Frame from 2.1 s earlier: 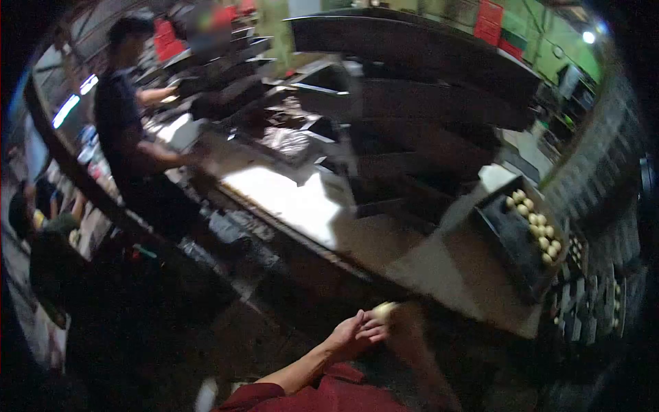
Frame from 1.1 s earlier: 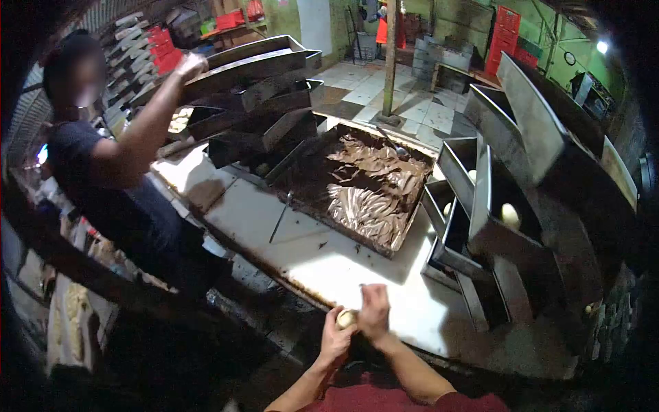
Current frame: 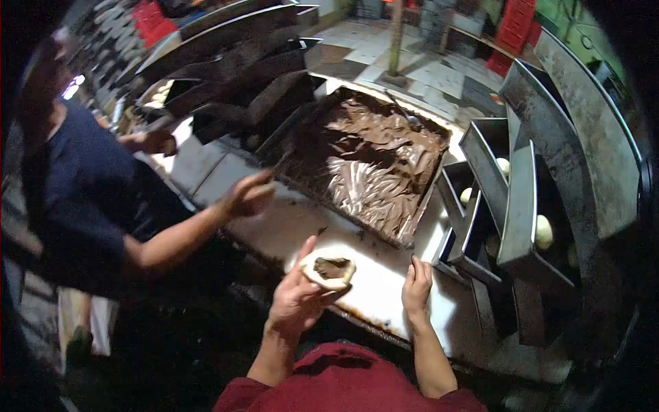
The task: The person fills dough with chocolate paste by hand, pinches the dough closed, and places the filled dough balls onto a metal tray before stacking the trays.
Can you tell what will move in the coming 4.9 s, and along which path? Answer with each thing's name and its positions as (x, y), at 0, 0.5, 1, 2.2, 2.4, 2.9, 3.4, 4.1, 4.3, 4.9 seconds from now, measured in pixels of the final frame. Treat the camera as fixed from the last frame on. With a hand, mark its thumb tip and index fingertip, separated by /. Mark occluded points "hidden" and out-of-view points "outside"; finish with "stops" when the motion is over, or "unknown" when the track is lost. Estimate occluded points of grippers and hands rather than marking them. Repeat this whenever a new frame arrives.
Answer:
pale dough ball: (329, 268) (347, 388) outside hidden hidden hidden hidden hidden hidden hidden
pale dough ball: hidden hidden hidden hidden hidden (593, 344) (574, 374) (375, 407) (375, 367) (331, 245)
metal spoon: (414, 253) (409, 263) (409, 263) (409, 263) (409, 263) (409, 263) (409, 263) (409, 263) (411, 255) (396, 169)
left hand: (322, 283)/(315, 239) (340, 398)/(338, 371) outside (444, 336)/(449, 320) (450, 339)/(451, 323) (459, 349)/(452, 341) (543, 387)/(548, 381) outside/(377, 398) (384, 373)/(360, 352) (318, 249)/(333, 231)
right hand: (410, 267)/(411, 257) outside outside unknown

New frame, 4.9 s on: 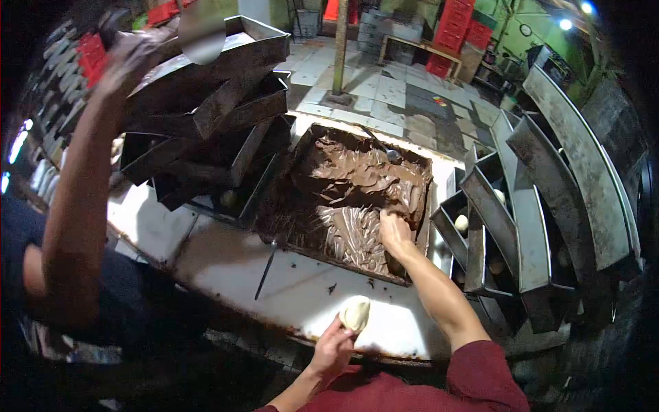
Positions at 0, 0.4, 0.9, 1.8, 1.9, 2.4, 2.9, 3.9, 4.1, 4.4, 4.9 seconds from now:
pale dough ball: (354, 313) (367, 285) (411, 380) (547, 335) (546, 328) (595, 314) hidden hidden hidden hidden hidden
pale dough ball: (571, 313) (571, 313) (571, 313) (571, 313) (571, 313) (571, 313) (575, 311) (585, 306) (575, 358) (538, 383) outside
metal spoon: (385, 212) (390, 290) (452, 333) hidden hidden hidden hidden hidden hidden hidden (422, 292)
left hand: (350, 325)/(353, 300) (330, 285)/(365, 271) (417, 387)/(401, 363) (551, 335)/(554, 329) (549, 332)/(554, 325) (475, 357)/(481, 348) (458, 341)/(460, 326) (538, 364)/(531, 359) (548, 377)/(545, 370) outside (433, 411)/(426, 402)
right hand: (385, 220)/(386, 214) (400, 301)/(402, 294) (421, 376)/(413, 372) (544, 338)/(547, 330) (546, 316)/(542, 315) (538, 310)/(537, 305) unknown

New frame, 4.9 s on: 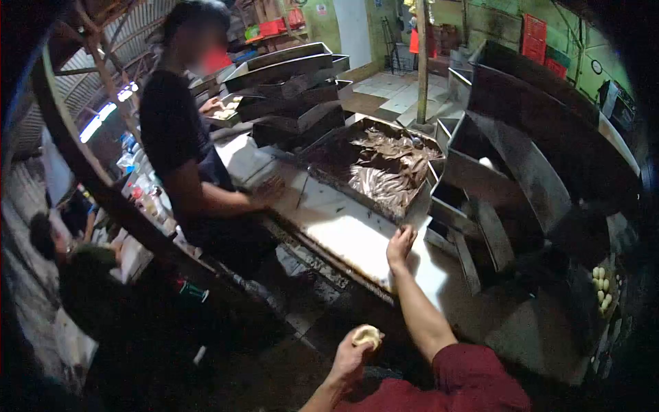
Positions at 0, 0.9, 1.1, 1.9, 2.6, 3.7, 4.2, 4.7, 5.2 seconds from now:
pale dough ball: (366, 338) (345, 180) (335, 177) (386, 361) (549, 336) (601, 81) (558, 114) stops
pale dough ball: (603, 313) (603, 313) (603, 313) (603, 313) (603, 313) (603, 313) (603, 313) (612, 302) (569, 295)
metal spoon: (401, 222) (362, 179) (380, 203) hidden hidden hidden hidden hidden hidden
left hand: (371, 339)/(369, 325) (334, 176)/(348, 174) (320, 176)/(337, 169) (388, 364)/(399, 346) (546, 340)/(555, 327) (430, 295)/(432, 278) (426, 297)/(420, 284) (513, 376)/(507, 366) outside
right hand: (398, 230)/(404, 227) (369, 170)/(370, 171) (391, 209)/(391, 206) (400, 375)/(405, 365) (553, 335)/(553, 330) (606, 75)/(598, 69) unknown

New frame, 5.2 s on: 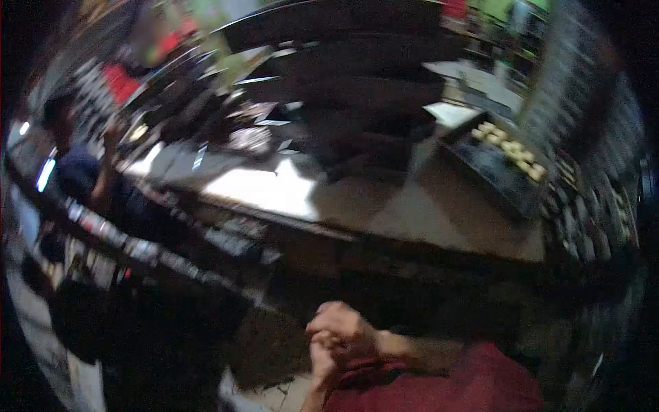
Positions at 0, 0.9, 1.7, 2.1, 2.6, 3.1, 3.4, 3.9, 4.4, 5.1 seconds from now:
pale dough ball: (447, 155) (239, 172) (193, 128) (200, 178) (216, 242) (398, 215) (433, 192) (359, 82) outside hidden
metal spoon: hidden (241, 142) (244, 147) (266, 163) (266, 163) (266, 163) (266, 163) (266, 163) (266, 163) hidden
left hand: (336, 329)/(335, 315) (246, 181)/(248, 172) (188, 138)/(199, 129) (198, 182)/(203, 171) (223, 245)/(232, 235) (405, 219)/(400, 207) (433, 200)/(433, 183) (302, 198)/(300, 186) (304, 186)/(303, 174) (328, 217)/(318, 214)
right hand: (322, 336)/(314, 323) (238, 140)/(239, 141) (246, 145)/(246, 143) (227, 166)/(227, 169) (230, 251)/(230, 242) (413, 250)/(408, 238) (445, 196)/(444, 188) (425, 199)/(429, 194) outside (535, 156)/(539, 152)

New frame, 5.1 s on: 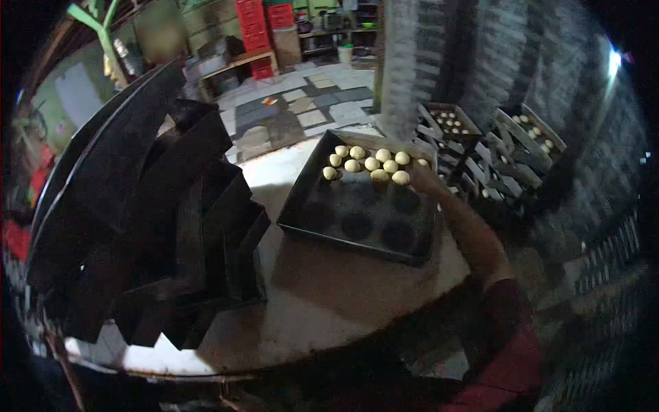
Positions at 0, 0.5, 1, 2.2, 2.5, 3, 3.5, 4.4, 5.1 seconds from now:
pale dough ball: (415, 175) (376, 310) outside (100, 338) (90, 341) (130, 411) outside hidden hidden
metal spoon: hidden hidden hidden (108, 297) (110, 333) (146, 331) stops
left hand: (221, 386)/(213, 384) outside/(307, 400) outside (97, 340)/(100, 331) (86, 347)/(86, 335) outside/(117, 397) outside (198, 366)/(182, 357) (209, 360)/(207, 362)
right hand: (410, 170)/(412, 160) (368, 317)/(376, 303) outside (105, 301)/(108, 299) (112, 335)/(106, 333) (119, 387)/(126, 392) outside (301, 304)/(303, 291) (65, 74)/(76, 66)

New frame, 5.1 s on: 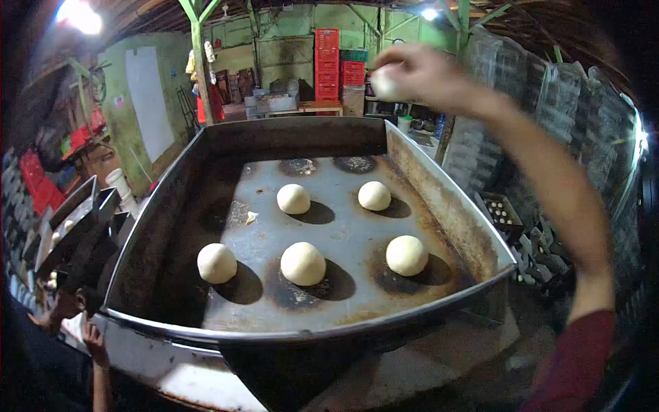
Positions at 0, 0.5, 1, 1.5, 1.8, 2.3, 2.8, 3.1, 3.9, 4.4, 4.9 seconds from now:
pale dough ball: (388, 83) hidden hidden hidden hidden hidden hidden hidden hidden hidden (355, 145)
pale dough ball: hidden (476, 242) (482, 297) outside outside (170, 393) (122, 347) (103, 347) outside hidden hidden
metal spoon: (227, 363) (227, 363) (227, 363) (227, 363) (227, 363) (186, 338) (164, 314) (181, 346) hidden hidden hidden
left hand: (294, 399)/(289, 400) (296, 406)/(282, 406) (427, 408)/(421, 402) outside outside (200, 399)/(198, 384) (143, 354)/(149, 347) (125, 357)/(130, 342) outside (420, 363)/(417, 353) (270, 401)/(263, 394)
right hand: (386, 85)/(381, 82) (460, 176)/(460, 178) (459, 300)/(452, 296) outside (225, 384)/(234, 367) (180, 340)/(181, 338) (161, 316)/(165, 317) (191, 353)/(186, 348) outside (437, 358)/(437, 350) (423, 363)/(422, 356)

